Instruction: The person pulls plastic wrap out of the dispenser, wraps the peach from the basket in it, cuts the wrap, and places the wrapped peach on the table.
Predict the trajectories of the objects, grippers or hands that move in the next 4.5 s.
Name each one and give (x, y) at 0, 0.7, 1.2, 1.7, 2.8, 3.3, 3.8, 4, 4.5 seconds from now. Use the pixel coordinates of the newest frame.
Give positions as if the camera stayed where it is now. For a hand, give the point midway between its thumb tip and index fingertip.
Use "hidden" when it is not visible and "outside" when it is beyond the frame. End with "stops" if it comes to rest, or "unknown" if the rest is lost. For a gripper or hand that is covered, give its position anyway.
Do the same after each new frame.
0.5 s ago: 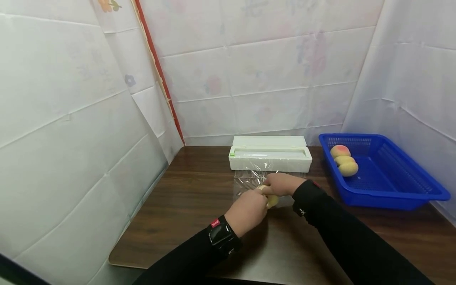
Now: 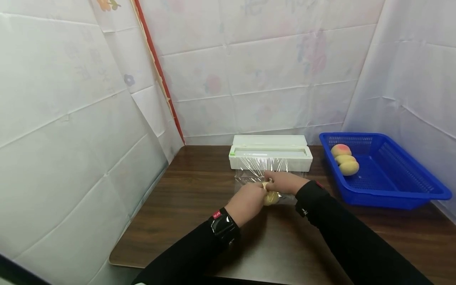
yellow-pink peach: (270, 196) (272, 194) (267, 190) (265, 187) (267, 182) (268, 181) (267, 179) stops
clear plastic wrap sheet: (259, 174) (264, 172) (270, 174) (253, 190) (266, 170) (266, 170) (268, 169) (269, 168) (261, 182)
left hand: (257, 199) (261, 195) (261, 188) (260, 181) (258, 185) (259, 180) (259, 179) stops
right hand: (262, 186) (265, 185) (267, 188) (264, 189) (262, 181) (263, 175) (266, 181) (263, 182) (267, 175)

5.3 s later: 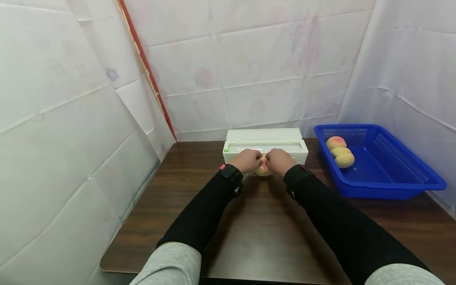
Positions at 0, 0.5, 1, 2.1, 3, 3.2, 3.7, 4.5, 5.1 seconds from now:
clear plastic wrap sheet: (254, 173) (253, 174) (252, 175) (252, 175) (235, 170) stops
left hand: (255, 162) (257, 168) (258, 167) (257, 166) (224, 149) (223, 150) stops
right hand: (263, 164) (261, 159) (262, 158) (262, 161) (239, 148) (224, 148) (216, 151) (220, 152) (222, 152)

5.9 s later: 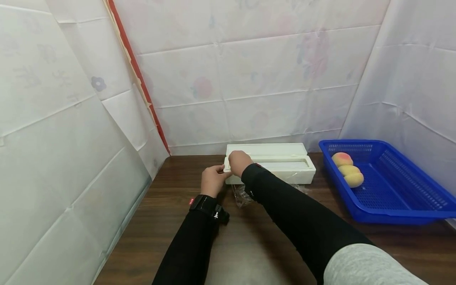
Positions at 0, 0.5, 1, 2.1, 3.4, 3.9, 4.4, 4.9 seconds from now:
right hand: (226, 168) (229, 167) (231, 167) (238, 168) (250, 165) (254, 165) (258, 166) (262, 166)

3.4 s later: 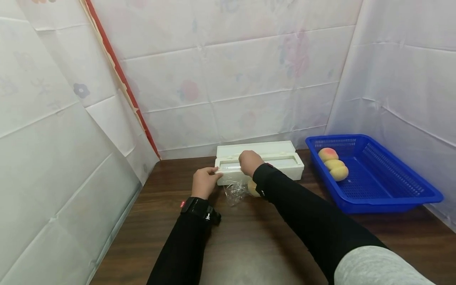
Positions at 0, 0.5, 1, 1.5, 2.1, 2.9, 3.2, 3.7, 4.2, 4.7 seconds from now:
right hand: (239, 165) (243, 165) (247, 165) (251, 165) (251, 167) (254, 166) (256, 166) (261, 165) (265, 166) (265, 167)

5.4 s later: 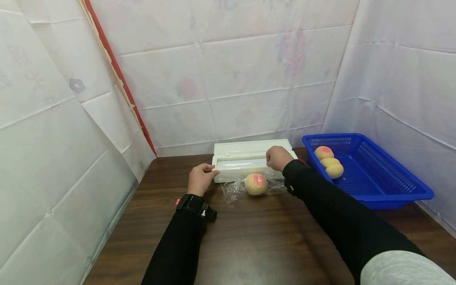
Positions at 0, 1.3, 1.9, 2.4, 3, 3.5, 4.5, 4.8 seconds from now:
right hand: (265, 165) (270, 165) (271, 165) (273, 165) (277, 164) (280, 163) (283, 163) (285, 163)

